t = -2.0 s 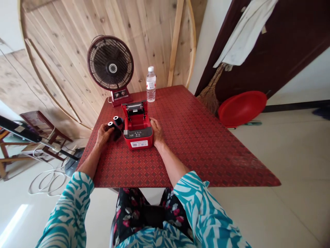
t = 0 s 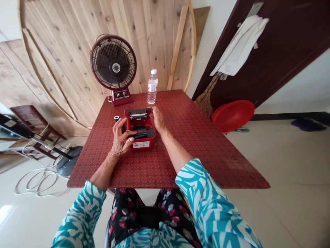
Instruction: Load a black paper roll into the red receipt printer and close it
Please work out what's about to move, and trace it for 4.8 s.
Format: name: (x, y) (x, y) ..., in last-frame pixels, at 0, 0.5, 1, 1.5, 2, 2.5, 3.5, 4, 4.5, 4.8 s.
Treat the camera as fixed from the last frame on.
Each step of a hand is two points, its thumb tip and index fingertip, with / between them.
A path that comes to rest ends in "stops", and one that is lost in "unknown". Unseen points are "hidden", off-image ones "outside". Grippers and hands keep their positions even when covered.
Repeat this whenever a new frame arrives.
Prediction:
left hand: (133, 139)/(135, 134) (129, 136)/(132, 127) (119, 130)/(124, 124) (126, 132)/(125, 124) (126, 132)/(125, 123) (127, 132)/(127, 124) (135, 122)/(136, 121) unknown
right hand: (153, 105)/(146, 109) (157, 119)/(148, 122) (155, 121)/(149, 118) stops

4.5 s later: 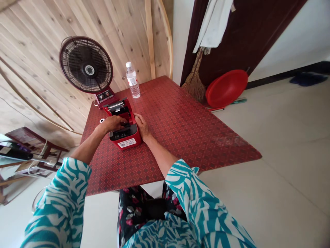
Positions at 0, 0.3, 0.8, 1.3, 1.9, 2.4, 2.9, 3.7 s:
black paper roll with white core: (122, 125) (122, 125) (95, 127) (106, 136) stops
black paper roll with white core: (103, 122) (103, 122) (103, 122) (103, 122) (101, 123) (121, 123) (121, 127) (120, 128)
right hand: (135, 116)/(132, 114) (135, 117)/(132, 115) (135, 117)/(132, 115) (136, 118)/(133, 116) (135, 117)/(133, 115) (135, 117)/(132, 116) (134, 116)/(131, 115) (135, 105)/(132, 105)

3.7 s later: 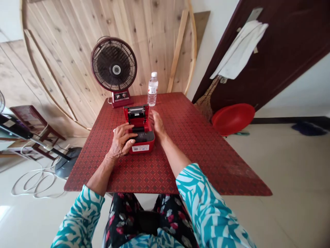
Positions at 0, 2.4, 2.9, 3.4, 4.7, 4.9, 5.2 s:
left hand: (134, 141)/(137, 136) (127, 136)/(127, 126) (126, 137)/(126, 126) (127, 137)/(127, 128) (138, 127)/(144, 121) (137, 131)/(142, 129) (138, 130)/(142, 127)

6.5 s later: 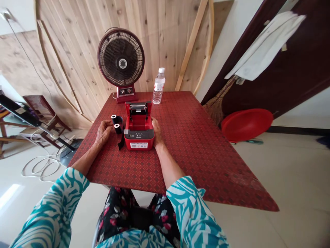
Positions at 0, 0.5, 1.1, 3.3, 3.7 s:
black paper roll with white core: (118, 129) (127, 126) (139, 124) hidden hidden

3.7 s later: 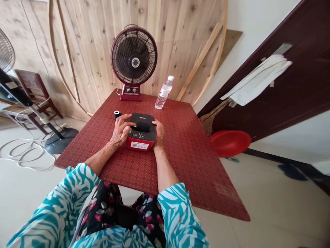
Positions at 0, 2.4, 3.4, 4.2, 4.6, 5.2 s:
black paper roll with white core: hidden (141, 129) (140, 125) (108, 118) (111, 123) (111, 121)
left hand: (128, 126)/(134, 125) (129, 128)/(131, 118) (141, 126)/(144, 124) (110, 119)/(106, 115) (112, 120)/(110, 114) (118, 115)/(116, 113)

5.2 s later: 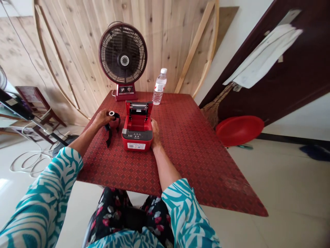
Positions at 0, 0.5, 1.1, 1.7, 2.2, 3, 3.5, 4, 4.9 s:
black paper roll with white core: (112, 118) (134, 119) (135, 126) (138, 127) (135, 127) hidden hidden hidden (137, 128)
left hand: (114, 118)/(112, 116) (133, 121)/(134, 113) (137, 127)/(141, 129) (131, 132)/(135, 133) (127, 134)/(131, 130) (122, 126)/(128, 131) (124, 129)/(125, 121) (126, 130)/(126, 121) (125, 132)/(126, 126)
right hand: (152, 121)/(147, 118) (153, 120)/(147, 117) (152, 119)/(147, 117) (152, 117)/(147, 116) (158, 108)/(149, 109) (156, 122)/(148, 124) (154, 122)/(150, 117) (155, 122)/(149, 118) (154, 122)/(147, 119)

